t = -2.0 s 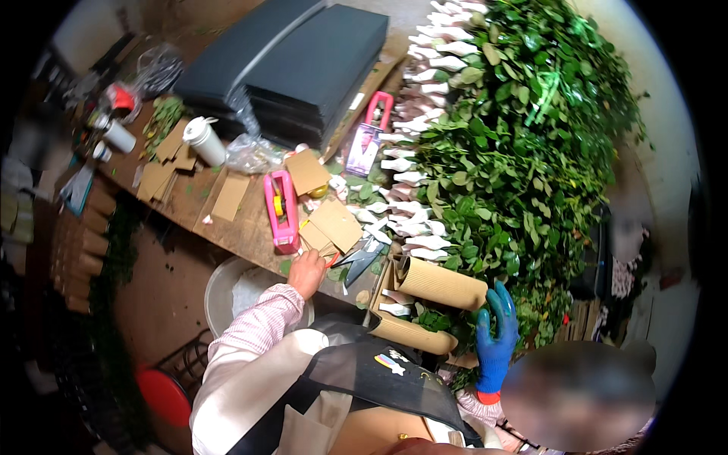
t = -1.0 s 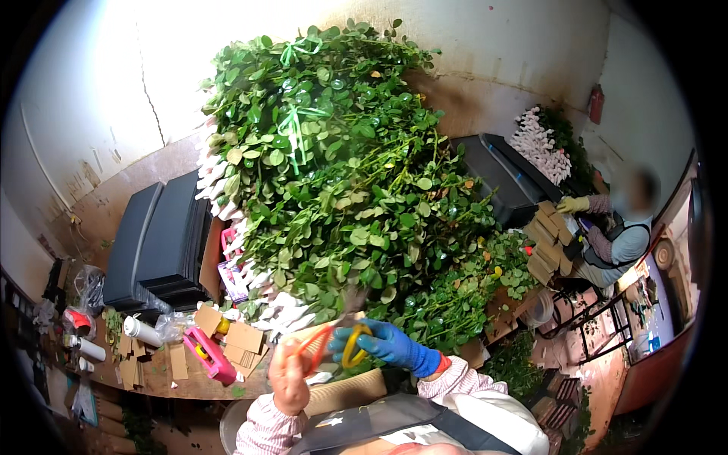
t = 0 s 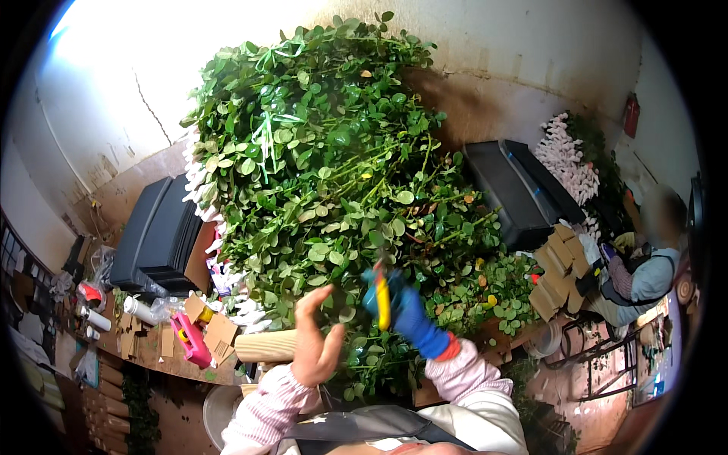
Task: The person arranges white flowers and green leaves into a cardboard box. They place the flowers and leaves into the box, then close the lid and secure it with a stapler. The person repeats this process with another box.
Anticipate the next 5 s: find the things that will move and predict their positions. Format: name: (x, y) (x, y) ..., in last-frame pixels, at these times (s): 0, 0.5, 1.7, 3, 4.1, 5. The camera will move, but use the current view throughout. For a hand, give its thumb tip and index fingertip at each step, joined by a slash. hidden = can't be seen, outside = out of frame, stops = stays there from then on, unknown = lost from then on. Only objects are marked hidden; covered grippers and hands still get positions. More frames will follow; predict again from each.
scissors with orange and yellow handles: (381, 293) (413, 158) (428, 219) (499, 298) (396, 337) (419, 320)
bunch of leafy white roses: (321, 210) (321, 210) (321, 210) (370, 299) (330, 290) (330, 290)
left hand: (338, 323)/(331, 302) (295, 388)/(286, 383) (295, 389)/(291, 384) (312, 379)/(306, 364) (338, 317)/(340, 283) (317, 399)/(316, 381)
right hand: (373, 297)/(372, 275) (436, 147)/(408, 150) (424, 227)/(439, 220) (496, 301)/(502, 291) (400, 348)/(403, 332) (420, 332)/(428, 316)

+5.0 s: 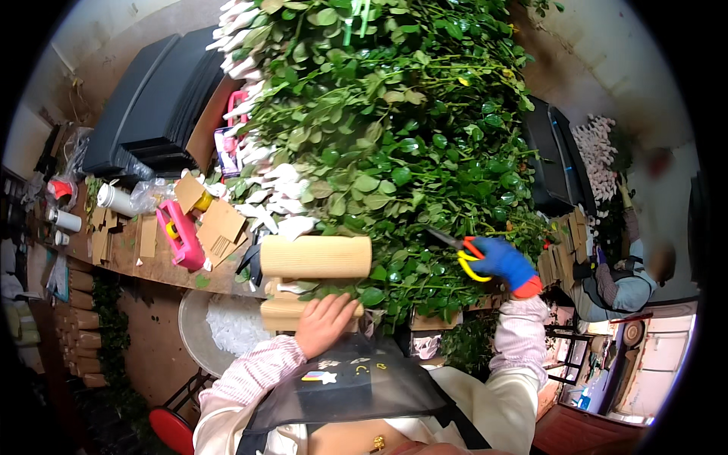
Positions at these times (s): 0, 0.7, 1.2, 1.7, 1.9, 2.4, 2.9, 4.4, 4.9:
scissors with orange and yellow handles: (464, 250) (226, 311) (163, 253) stops
white rose with leafy stem: hidden hidden hidden hidden hidden hidden (413, 204) (405, 280) (374, 285)
left hand: (348, 323)/(354, 301) (198, 296)/(208, 294) (172, 265)/(165, 259) (308, 294)/(311, 272) (302, 297)/(308, 275) (295, 302)/(300, 279) (297, 297)/(299, 281) (295, 285)/(296, 261) (291, 284)/(296, 271)
right hand: (465, 263)/(471, 248) (275, 328)/(269, 295) (313, 317)/(308, 298) (297, 318)/(293, 289) (304, 279)/(300, 239) (366, 210)/(364, 191) (430, 214)/(430, 201) (430, 290)/(424, 278) (427, 231)/(432, 221)

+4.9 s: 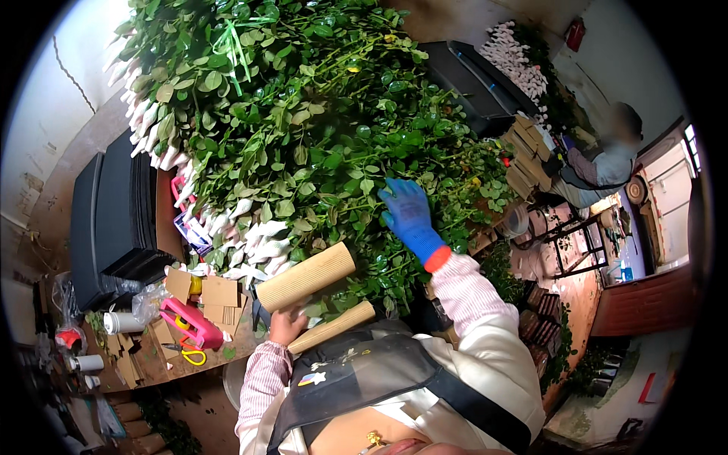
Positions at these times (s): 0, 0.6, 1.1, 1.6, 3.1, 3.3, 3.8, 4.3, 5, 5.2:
white rose with leafy stem: (358, 202) (352, 270) (366, 276) (367, 283) stops
white rose with leafy stem: hidden hidden hidden (333, 197) (339, 143) (348, 142) (344, 142) (338, 176) (336, 132) (328, 125)
right hand: (388, 209)/(387, 199) (399, 253)/(379, 244) (394, 249)/(386, 244) (357, 200)/(354, 188) (414, 114)/(399, 94) (419, 125)/(409, 107) (419, 126)/(412, 112) (370, 162)/(369, 153) (372, 135)/(369, 120) (366, 119)/(362, 103)

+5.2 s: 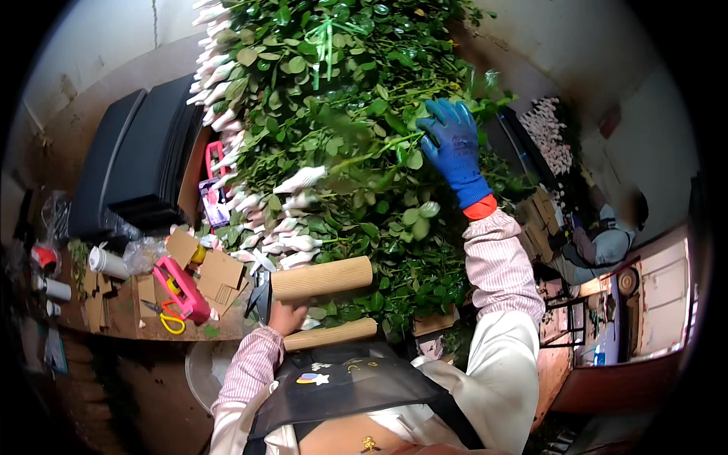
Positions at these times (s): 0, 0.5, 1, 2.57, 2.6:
white rose with leafy stem: (387, 146) (369, 276) (362, 297) (387, 282) (388, 283)
left hand: (306, 306)/(306, 292) (308, 304)/(305, 291) (312, 305)/(307, 286) (276, 288)/(280, 292) (267, 287)/(273, 293)
right hand: (422, 152)/(423, 137) (417, 264)/(409, 253) (372, 305)/(366, 292) (326, 288)/(325, 270) (326, 288)/(325, 270)

